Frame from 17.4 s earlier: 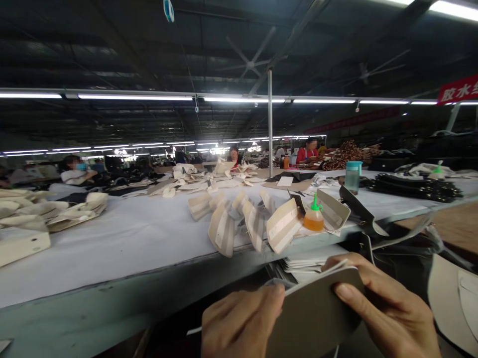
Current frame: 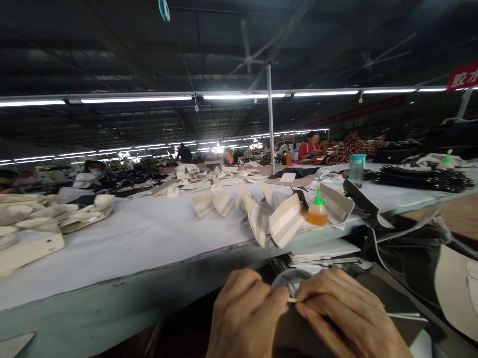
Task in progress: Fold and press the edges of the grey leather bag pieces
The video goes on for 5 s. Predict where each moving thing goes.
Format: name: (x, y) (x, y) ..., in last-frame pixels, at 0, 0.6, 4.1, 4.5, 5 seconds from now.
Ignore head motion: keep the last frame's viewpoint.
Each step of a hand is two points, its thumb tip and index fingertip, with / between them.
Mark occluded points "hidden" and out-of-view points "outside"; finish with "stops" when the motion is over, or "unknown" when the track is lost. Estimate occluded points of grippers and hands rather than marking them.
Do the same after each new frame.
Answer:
grey leather bag panel with cream lining: (299, 326) hidden (309, 317) (320, 324) (323, 324)

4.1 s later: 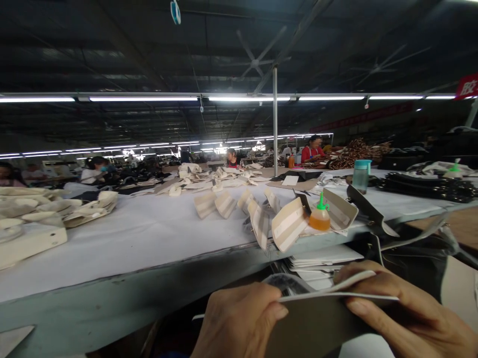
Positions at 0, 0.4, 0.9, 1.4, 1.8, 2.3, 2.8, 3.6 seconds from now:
grey leather bag panel with cream lining: (314, 324) (325, 332) (328, 333) (319, 327) (313, 324) (304, 322) (331, 333) (316, 329)
left hand: (269, 303)/(277, 313) (294, 298)/(298, 325) (293, 309)/(313, 301) unknown
right hand: (339, 298)/(345, 304) (325, 303)/(332, 313) (345, 295)/(314, 312) (445, 284)/(405, 279) (323, 298)/(319, 291) (316, 295)/(313, 284) (330, 291)/(332, 302) (314, 284)/(324, 293)

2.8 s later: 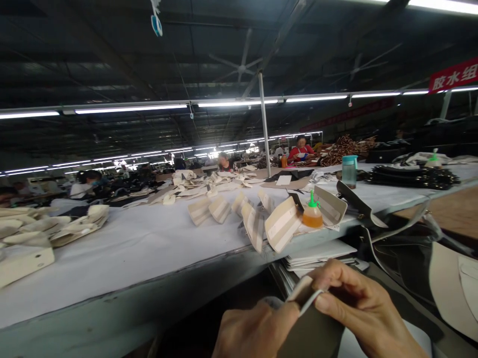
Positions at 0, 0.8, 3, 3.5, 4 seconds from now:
grey leather bag panel with cream lining: (314, 330) (303, 327) (316, 348) (305, 342) (298, 339)
left hand: (286, 324)/(297, 303) (269, 311)/(282, 314) unknown
right hand: (310, 288)/(316, 298) (299, 283)/(310, 290) (306, 310)/(322, 332) (301, 325)/(309, 321) (309, 318)/(307, 271)

